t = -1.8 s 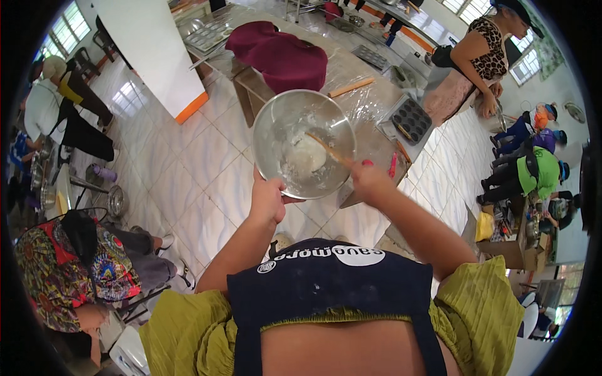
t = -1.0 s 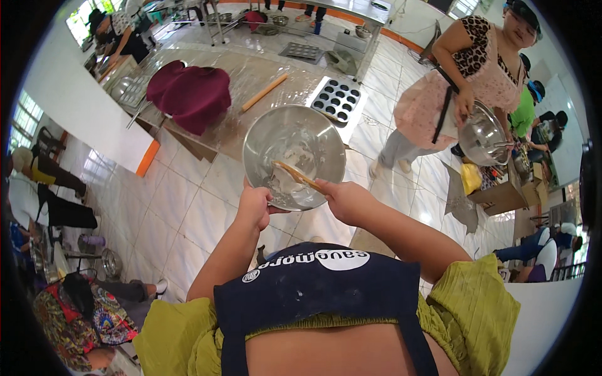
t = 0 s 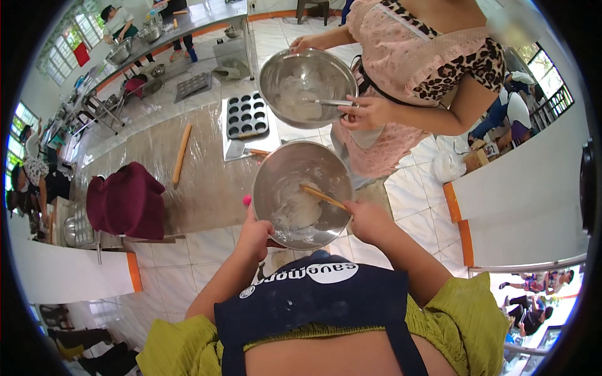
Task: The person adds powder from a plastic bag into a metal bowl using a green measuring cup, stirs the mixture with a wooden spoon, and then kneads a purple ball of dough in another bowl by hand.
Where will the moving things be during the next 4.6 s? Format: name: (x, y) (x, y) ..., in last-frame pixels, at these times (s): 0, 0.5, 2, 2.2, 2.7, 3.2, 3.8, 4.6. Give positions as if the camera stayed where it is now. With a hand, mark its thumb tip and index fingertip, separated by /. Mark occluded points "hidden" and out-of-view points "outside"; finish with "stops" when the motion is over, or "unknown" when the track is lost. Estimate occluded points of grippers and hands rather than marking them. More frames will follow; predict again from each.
metal mixing bowl: (302, 195) (284, 212) (285, 221) (282, 218) (289, 220) (285, 228) stops
wooden spoon: (326, 197) (294, 223) (307, 225) (299, 226) (287, 218) (272, 239) (266, 231) (283, 230)
left hand: (271, 229)/(258, 199) (248, 240)/(243, 203) (245, 242)/(252, 213) (241, 244)/(248, 216) (246, 240)/(252, 208) (242, 224)/(254, 204) (245, 212)/(253, 201) (237, 227)/(249, 201)
right hand: (355, 216)/(345, 203) (325, 237)/(319, 225) (336, 238)/(324, 227) (334, 236)/(319, 224) (324, 230)/(302, 220) (311, 239)/(287, 231) (303, 240)/(282, 233) (314, 239)/(298, 228)

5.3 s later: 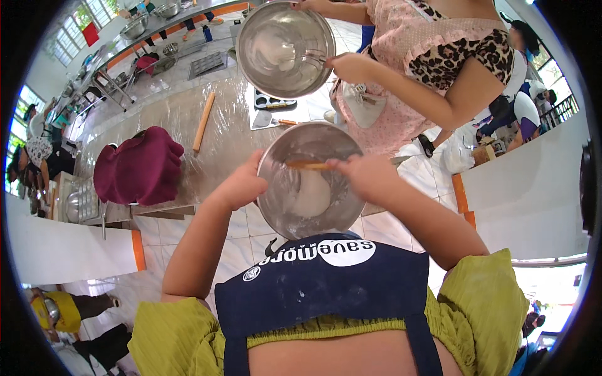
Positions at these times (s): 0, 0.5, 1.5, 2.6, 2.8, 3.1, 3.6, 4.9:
metal mixing bowl: (311, 180) (316, 186) (324, 188) (310, 190) (315, 186) (312, 190) (310, 162) (398, 206)
wooden spoon: (316, 165) (320, 189) (342, 169) (331, 200) (328, 170) (342, 200) (330, 209) (418, 211)
left hand: (266, 186)/(273, 154) (271, 196)/(280, 166) (274, 201)/(286, 173) (269, 203)/(271, 172) (274, 202)/(274, 168) (283, 213)/(270, 181) (291, 193)/(273, 158) (362, 188)/(380, 171)
right hand: (352, 179)/(334, 172) (354, 190)/(336, 183) (364, 183)/(361, 178) (359, 198)/(347, 192) (360, 180)/(348, 170) (358, 209)/(350, 198) (328, 206)/(322, 206) (427, 238)/(423, 221)

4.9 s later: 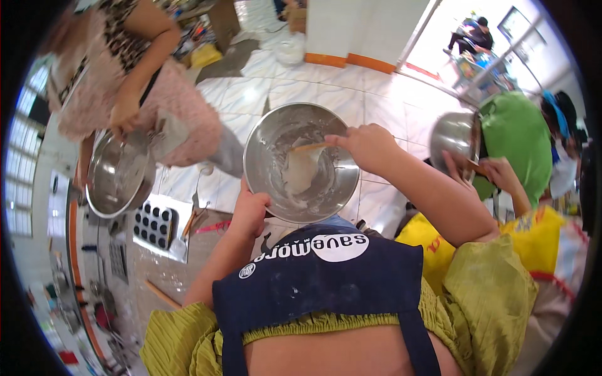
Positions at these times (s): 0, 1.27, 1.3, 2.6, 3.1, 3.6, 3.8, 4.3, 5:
metal mixing bowl: (302, 164) (263, 168) (265, 169) (361, 142) (399, 149) (390, 159) (385, 155) (388, 148) (377, 131)
wooden spoon: (316, 146) (283, 167) (283, 172) (370, 158) (416, 150) (409, 157) (381, 171) (406, 152) (387, 149)
left hand: (268, 201)/(258, 169) (243, 206)/(230, 177) (245, 207)/(232, 177) (336, 173)/(322, 143) (367, 168)/(367, 138) (353, 173)/(353, 163) (355, 163)/(354, 153) (352, 149)/(357, 128) (355, 149)/(341, 124)
right hand: (349, 147)/(330, 143) (306, 170)/(297, 160) (307, 178)/(297, 167) (400, 167)/(386, 155) (435, 164)/(425, 152) (424, 178)/(417, 162) (405, 189)/(394, 175) (422, 169)/(417, 161) (411, 160)/(400, 149)

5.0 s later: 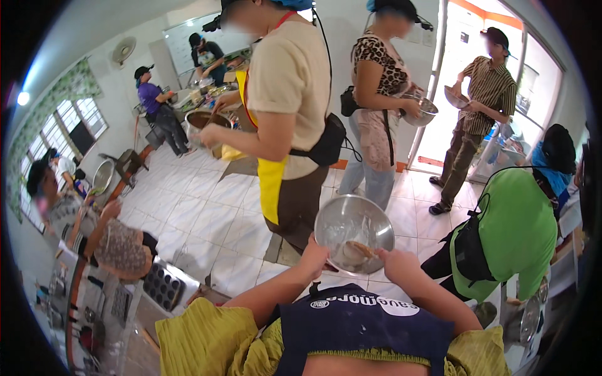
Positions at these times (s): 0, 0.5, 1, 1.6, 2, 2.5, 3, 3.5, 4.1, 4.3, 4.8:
metal mixing bowl: (355, 234) (328, 211) (333, 185) (356, 167) (372, 190) (386, 222) (378, 237) (367, 194) (363, 176) (361, 176) (380, 197)
wooden spoon: (364, 250) (349, 218) (360, 193) (368, 176) (380, 199) (398, 231) (381, 261) (365, 211) (377, 173) (354, 185) (389, 189)
left hand: (330, 252)/(321, 229) (295, 246)/(285, 212) (305, 209)/(302, 184) (327, 179)/(328, 161) (341, 194)/(347, 175) (351, 229)/(360, 208) (339, 225)/(358, 207) (338, 174)/(358, 170) (339, 154)/(358, 151) (339, 155)/(356, 154) (359, 168)/(383, 168)
right hand: (389, 259)/(379, 250) (375, 227)/(366, 218) (374, 208)/(370, 198) (381, 188)/(378, 181) (398, 217)/(393, 204) (421, 258)/(413, 240) (414, 270)/(400, 260) (387, 217)/(381, 213) (387, 193)/(385, 186) (377, 199)/(375, 191) (399, 211)/(395, 201)

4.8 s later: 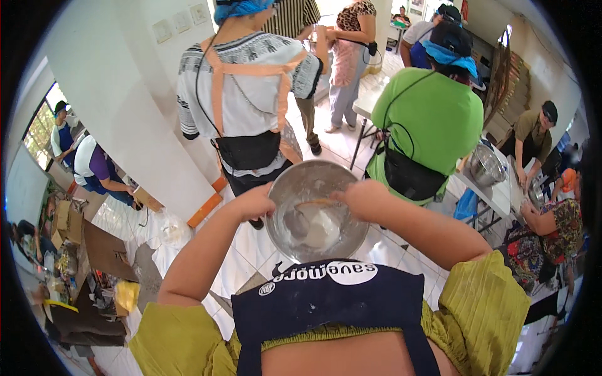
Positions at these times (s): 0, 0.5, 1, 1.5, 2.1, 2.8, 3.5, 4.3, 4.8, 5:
metal mixing bowl: (316, 212) (345, 219) (364, 215) (336, 224) (331, 224) (310, 226) (303, 221) (316, 223) (326, 204) (311, 189)
wooden spoon: (322, 201) (357, 198) (360, 211) (367, 197) (338, 185) (312, 199) (322, 243) (331, 231) (332, 178) (331, 185)
left hand: (274, 211)/(286, 186) (311, 194)/(322, 188) (342, 186)/(337, 187) (326, 177)/(320, 177) (338, 159)/(328, 169) (321, 173)/(316, 173) (309, 173)/(305, 172) (314, 178)/(312, 170) (304, 167)/(309, 162) (289, 156)/(294, 152)
right hand: (353, 209)/(337, 203) (391, 201)/(367, 198) (392, 207)/(371, 206) (392, 196)/(381, 187) (367, 194)/(352, 185) (348, 202)/(322, 198) (347, 236)/(324, 234) (363, 214)/(340, 213) (367, 176)/(346, 177) (360, 168)/(342, 175)

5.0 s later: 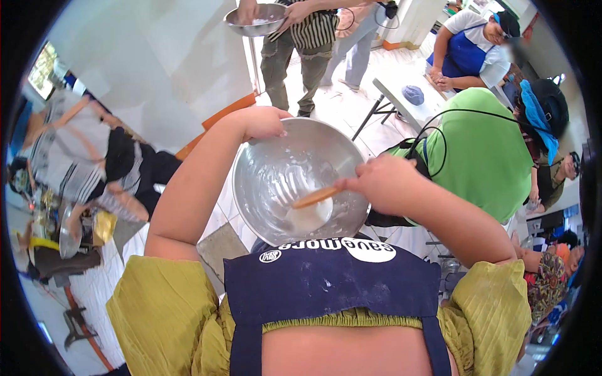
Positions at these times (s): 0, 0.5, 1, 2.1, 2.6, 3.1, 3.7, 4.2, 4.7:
metal mixing bowl: (301, 183) (300, 114) (293, 121) (301, 58) (306, 22) (311, 4) outside outside outside
wooden spoon: (325, 193) (323, 86) (329, 78) (324, 52) (318, 24) (317, 14) outside outside outside
left hand: (283, 134)/(293, 127) (254, 107)/(266, 93) (248, 127)/(263, 121) (285, 73)/(287, 72) (292, 27)/(291, 27) (305, 9)/(298, 9) outside outside outside
right hand: (369, 184)/(343, 182) (363, 96)/(341, 86) (363, 91)/(349, 79) (330, 55)/(333, 58) (327, 31)/(325, 27) (316, 13)/(314, 16) outside outside outside

